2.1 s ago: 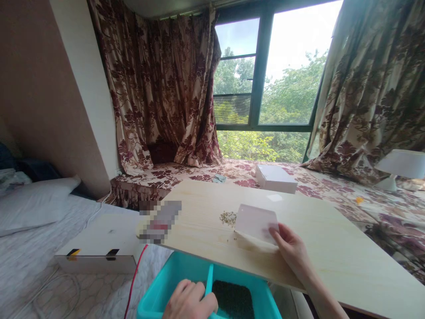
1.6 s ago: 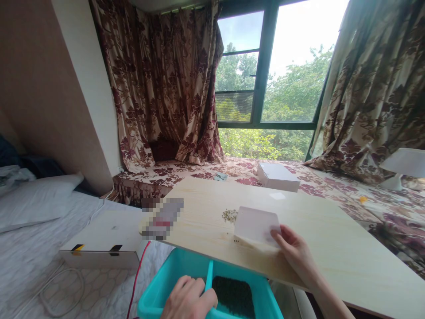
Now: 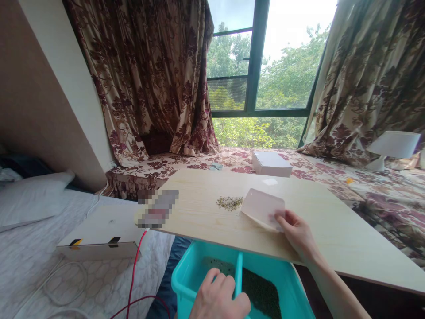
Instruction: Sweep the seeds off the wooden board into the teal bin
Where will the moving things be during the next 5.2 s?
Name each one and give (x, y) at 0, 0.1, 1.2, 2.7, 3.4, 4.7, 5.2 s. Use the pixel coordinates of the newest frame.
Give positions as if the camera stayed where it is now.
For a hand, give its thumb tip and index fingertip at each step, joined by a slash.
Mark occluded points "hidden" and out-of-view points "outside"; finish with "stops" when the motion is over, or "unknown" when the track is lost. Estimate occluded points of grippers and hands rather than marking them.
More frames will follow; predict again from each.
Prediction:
translucent white plastic scraper: (262, 208) (259, 210) (264, 210) (259, 205) (252, 202) (251, 203) (254, 209)
teal two-compartment bin: (239, 285) (239, 286) (220, 279) (215, 286) (203, 282) hidden hidden
left hand: (237, 293)/(236, 303) (238, 293)/(237, 303) (219, 296)/(218, 296) outside/(215, 299) (206, 307)/(204, 291) unknown
right hand: (274, 213)/(272, 211) (270, 214)/(268, 213) (277, 214)/(274, 214) (269, 209)/(268, 210) (264, 204)/(262, 206) (265, 205)/(261, 208) (269, 211)/(265, 213)

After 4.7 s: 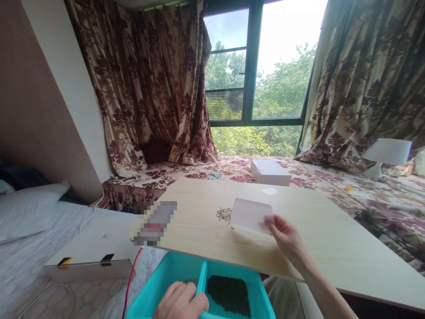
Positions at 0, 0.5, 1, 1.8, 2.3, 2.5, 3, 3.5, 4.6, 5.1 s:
translucent white plastic scraper: (252, 215) (255, 222) (249, 227) (253, 219) (251, 214) (252, 216) (247, 217) (257, 220) (243, 235) (236, 215)
teal two-compartment bin: hidden hidden (202, 296) (203, 301) (203, 295) (203, 296) (200, 301) (202, 307) (194, 316) (190, 313)
right hand: (265, 218)/(262, 221) (270, 224)/(267, 226) (263, 229)/(260, 231) (265, 220)/(262, 221) (263, 218)/(260, 218) (264, 219)/(261, 218) (260, 219)/(257, 219) (270, 224)/(267, 221) (258, 239)/(255, 238) (248, 220)/(245, 219)

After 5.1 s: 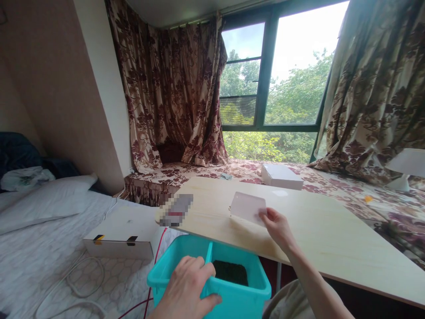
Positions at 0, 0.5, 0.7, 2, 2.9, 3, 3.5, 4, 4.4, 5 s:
translucent white plastic scraper: (248, 207) (241, 211) (240, 222) (267, 207) (264, 209) (264, 212) (262, 210) (257, 210) (259, 206) (256, 206)
teal two-compartment bin: (209, 277) (204, 276) (203, 277) (239, 277) (230, 277) (230, 279) (230, 282) stops
left hand: (215, 299)/(212, 282) (209, 293)/(208, 281) (208, 295)/(206, 282) (236, 288)/(237, 291) (237, 312)/(231, 290) stops
right hand: (259, 211)/(257, 212) (253, 213)/(251, 215) (253, 222)/(252, 225) (279, 212)/(276, 212) (274, 213)/(272, 214) (275, 213)/(273, 214) (273, 213)/(271, 214) (270, 213)/(267, 213) (270, 209)/(267, 210) (267, 209)/(265, 210)

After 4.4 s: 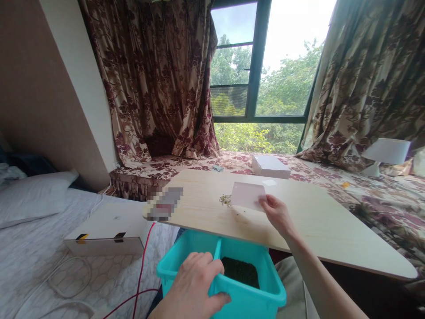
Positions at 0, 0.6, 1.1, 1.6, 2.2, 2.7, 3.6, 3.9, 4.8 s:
translucent white plastic scraper: (248, 196) (245, 196) (243, 199) (266, 204) (257, 212) (253, 208) (245, 205) (246, 205) (258, 203)
teal two-compartment bin: (218, 274) (218, 272) (215, 263) (214, 264) (212, 274) (211, 275) (204, 275) (204, 275) (211, 277)
left hand: (224, 300)/(221, 280) (223, 299)/(220, 280) (219, 286)/(214, 274) (218, 291)/(214, 276) (217, 290)/(215, 277) (216, 289)/(213, 276) (210, 287)/(208, 273) (210, 285)/(208, 272) (219, 295)/(214, 280)
right hand: (259, 198)/(256, 199) (256, 198)/(254, 199) (254, 199)/(252, 201) (278, 206)/(274, 207) (269, 213)/(266, 212) (266, 214)/(262, 213) (256, 207)/(253, 207) (257, 207)/(255, 207) (269, 209)/(265, 209)

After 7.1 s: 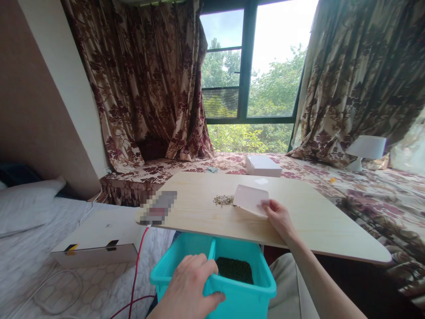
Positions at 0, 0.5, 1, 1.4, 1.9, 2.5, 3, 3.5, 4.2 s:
translucent white plastic scraper: (251, 199) (254, 201) (255, 200) (252, 203) (259, 210) (252, 207) (249, 210) (238, 212) (252, 203)
teal two-compartment bin: (213, 275) (213, 276) (212, 275) (211, 274) (210, 272) (207, 265) (201, 262) (198, 266) (216, 268)
left hand: (216, 294)/(214, 281) (216, 294)/(214, 280) (216, 290)/(214, 279) (217, 290)/(214, 279) (215, 289)/(213, 275) (209, 290)/(209, 274) (204, 285)/(203, 272) (200, 287)/(200, 273) (220, 299)/(216, 278)
right hand: (262, 202)/(260, 203) (267, 203)/(264, 203) (267, 203)/(264, 202) (265, 205)/(262, 204) (272, 214)/(268, 213) (264, 209)/(261, 209) (261, 211)/(258, 214) (250, 212)/(248, 215) (264, 205)/(261, 205)

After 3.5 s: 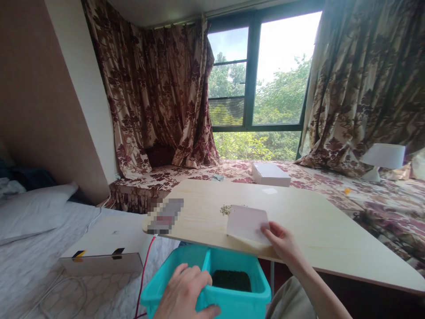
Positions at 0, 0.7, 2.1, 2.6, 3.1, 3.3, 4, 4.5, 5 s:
translucent white plastic scraper: (248, 224) (262, 215) (259, 214) (257, 218) (258, 211) (255, 212) (252, 232) (262, 212) (253, 212)
teal two-compartment bin: (207, 284) (225, 287) (220, 291) (218, 291) (218, 290) (216, 290) (212, 289) (243, 297) (243, 297)
left hand: (208, 308)/(209, 291) outside/(226, 299) (225, 314)/(222, 296) (222, 311)/(221, 295) (223, 311)/(221, 295) (220, 309)/(219, 294) (218, 306)/(216, 294) outside/(244, 304) outside/(245, 305)
right hand: (261, 225)/(259, 228) (275, 218)/(272, 218) (271, 216)/(268, 216) (269, 219)/(267, 221) (269, 214)/(267, 214) (266, 213)/(263, 214) (267, 227)/(262, 227) (273, 217)/(270, 215) (264, 215)/(261, 215)

